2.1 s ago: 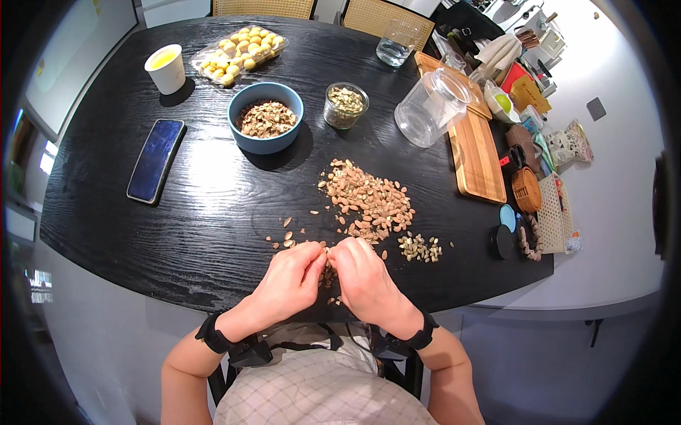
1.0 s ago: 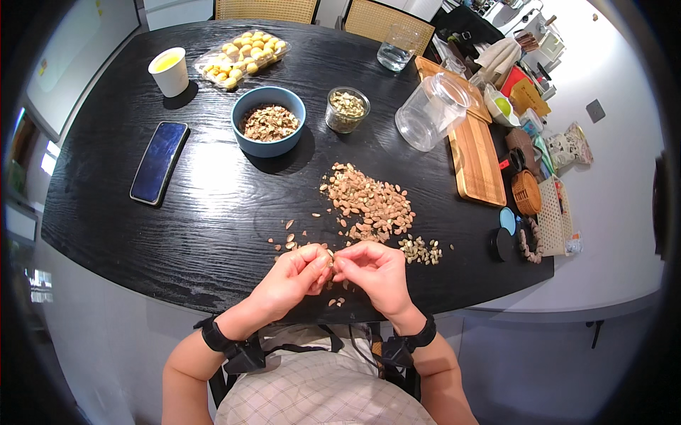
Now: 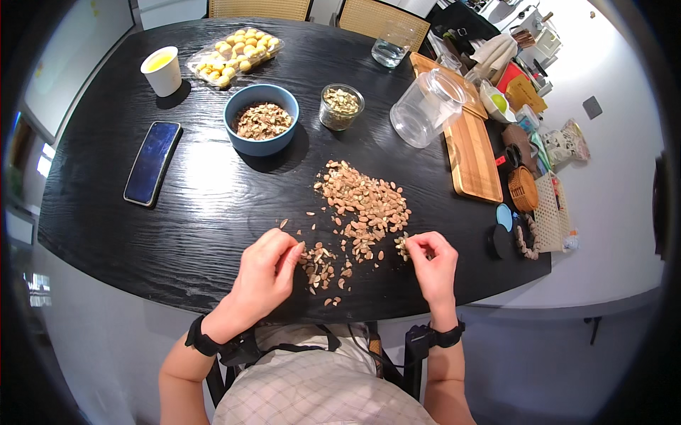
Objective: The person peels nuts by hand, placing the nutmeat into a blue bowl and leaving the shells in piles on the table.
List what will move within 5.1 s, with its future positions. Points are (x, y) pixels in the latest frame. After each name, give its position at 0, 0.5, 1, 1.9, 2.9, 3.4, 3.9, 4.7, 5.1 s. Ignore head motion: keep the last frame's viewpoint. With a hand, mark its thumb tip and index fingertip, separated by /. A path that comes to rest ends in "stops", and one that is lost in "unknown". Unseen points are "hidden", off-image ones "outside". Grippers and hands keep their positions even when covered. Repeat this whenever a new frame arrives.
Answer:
pumpkin seed: hidden hidden (330, 255) (324, 262) (325, 256) (322, 257) (389, 243) hidden hidden
left hand: (298, 246)/(294, 249) (308, 253)/(312, 248) (327, 247)/(324, 268) (322, 256)/(316, 270) (318, 249)/(313, 266) (316, 248)/(308, 265) (298, 243)/(289, 253) (341, 260)/(341, 271) (331, 248)/(332, 271)
right hand: (407, 241)/(409, 242) (387, 256)/(388, 249) (341, 260)/(335, 253) (334, 268)/(332, 263) (333, 257)/(326, 257) (330, 258)/(329, 256) (395, 246)/(395, 247) (352, 262)/(352, 259) (345, 262)/(340, 255)

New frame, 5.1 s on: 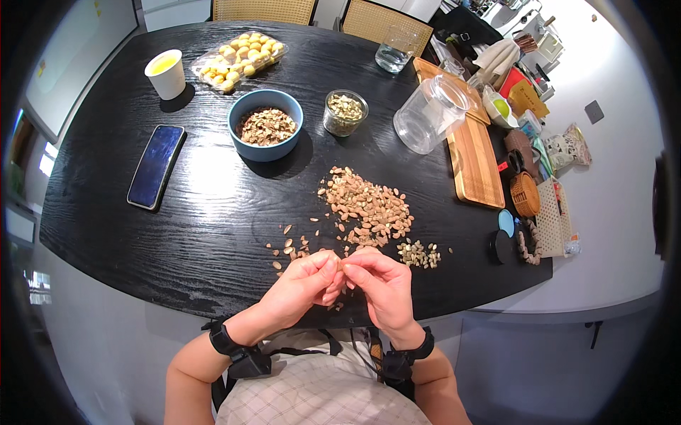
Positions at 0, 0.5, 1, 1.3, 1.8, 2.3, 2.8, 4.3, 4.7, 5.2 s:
pumpkin seed: (340, 263) (340, 269) (334, 262) (332, 257) (328, 260) (328, 258) (327, 259) hidden hidden hidden
left hand: (335, 254)/(335, 277) (334, 259)/(333, 281) (330, 250)/(327, 279) (328, 252)/(326, 275) (320, 266)/(318, 270) (310, 269)/(320, 268) (321, 262)/(315, 271) (332, 256)/(333, 276) (331, 261)/(327, 280) (318, 261)/(312, 280)
right hand: (348, 268)/(344, 261) (343, 275)/(343, 271) (344, 265)/(338, 259) (341, 260)/(332, 256) (340, 259)/(333, 261) (334, 259)/(328, 263) (334, 261)/(333, 260) (349, 268)/(344, 259) (342, 272)/(337, 263) (336, 260)/(334, 255)

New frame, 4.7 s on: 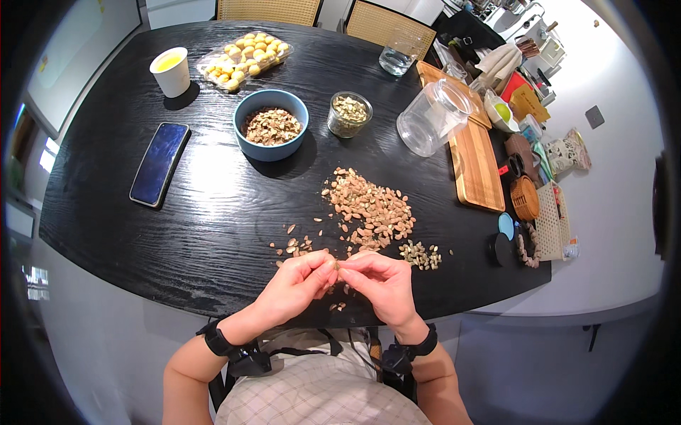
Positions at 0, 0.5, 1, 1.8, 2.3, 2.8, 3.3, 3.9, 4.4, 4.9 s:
pumpkin seed: hidden hidden hidden hidden (371, 242) (344, 261) (340, 261) (337, 271) (334, 270) (332, 265)
left hand: (334, 261)/(331, 280) (321, 261)/(315, 280) (318, 257)/(313, 271) (306, 258)/(310, 252) (325, 262)/(327, 258) (339, 255)/(337, 273) (337, 259)/(333, 277) (336, 272)/(324, 285) (335, 272)/(329, 285) (332, 262)/(335, 279)
right hand: (345, 272)/(340, 263) (339, 260)/(337, 256) (348, 266)/(347, 264) (372, 251)/(371, 246) (378, 243)/(380, 241) (354, 264)/(352, 257) (348, 263)/(341, 255) (345, 276)/(340, 271) (338, 276)/(341, 273) (342, 265)/(335, 261)

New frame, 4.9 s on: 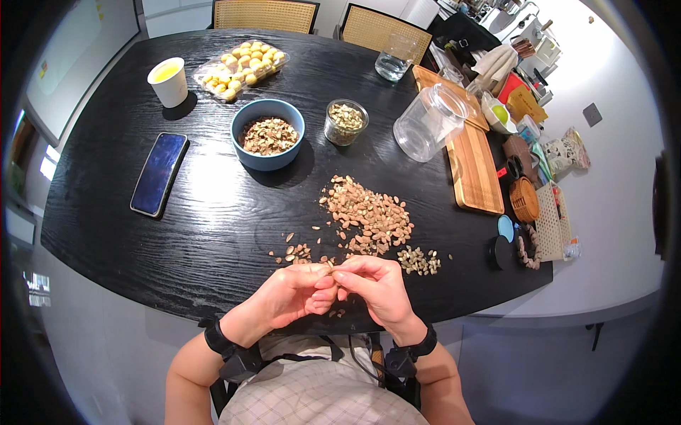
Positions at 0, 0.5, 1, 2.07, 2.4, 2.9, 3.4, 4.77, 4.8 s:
pumpkin seed: (331, 272) (334, 268) (331, 268) (369, 264) hidden hidden hidden hidden hidden
pumpkin seed: hidden hidden hidden hidden hidden hidden (348, 237) (340, 269) (341, 269)
left hand: (331, 269)/(333, 286) (318, 282)/(329, 272) (318, 279)/(324, 275) (298, 267)/(289, 275) (315, 275)/(316, 260) (321, 266)/(324, 260) (315, 258)/(318, 255) (336, 258)/(337, 278) (336, 259)/(337, 278)
right hand: (341, 272)/(334, 268) (342, 267)/(337, 264) (340, 267)/(335, 264) (366, 272)/(364, 259) (368, 257)/(366, 247) (362, 244)/(362, 238) (358, 237)/(359, 231) (349, 272)/(343, 269) (349, 273)/(343, 271)

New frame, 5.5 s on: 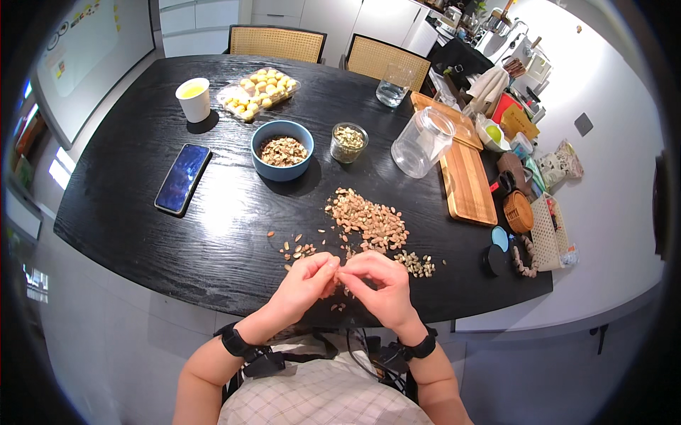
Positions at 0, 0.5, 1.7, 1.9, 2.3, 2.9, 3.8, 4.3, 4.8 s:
right hand: (345, 275)/(344, 268) (349, 264)/(346, 258) (346, 260)/(342, 258) (345, 260)/(341, 259) (338, 267)/(338, 263) (349, 258)/(346, 259) (350, 255)/(344, 261) (344, 264)/(337, 257) (342, 267)/(338, 264)

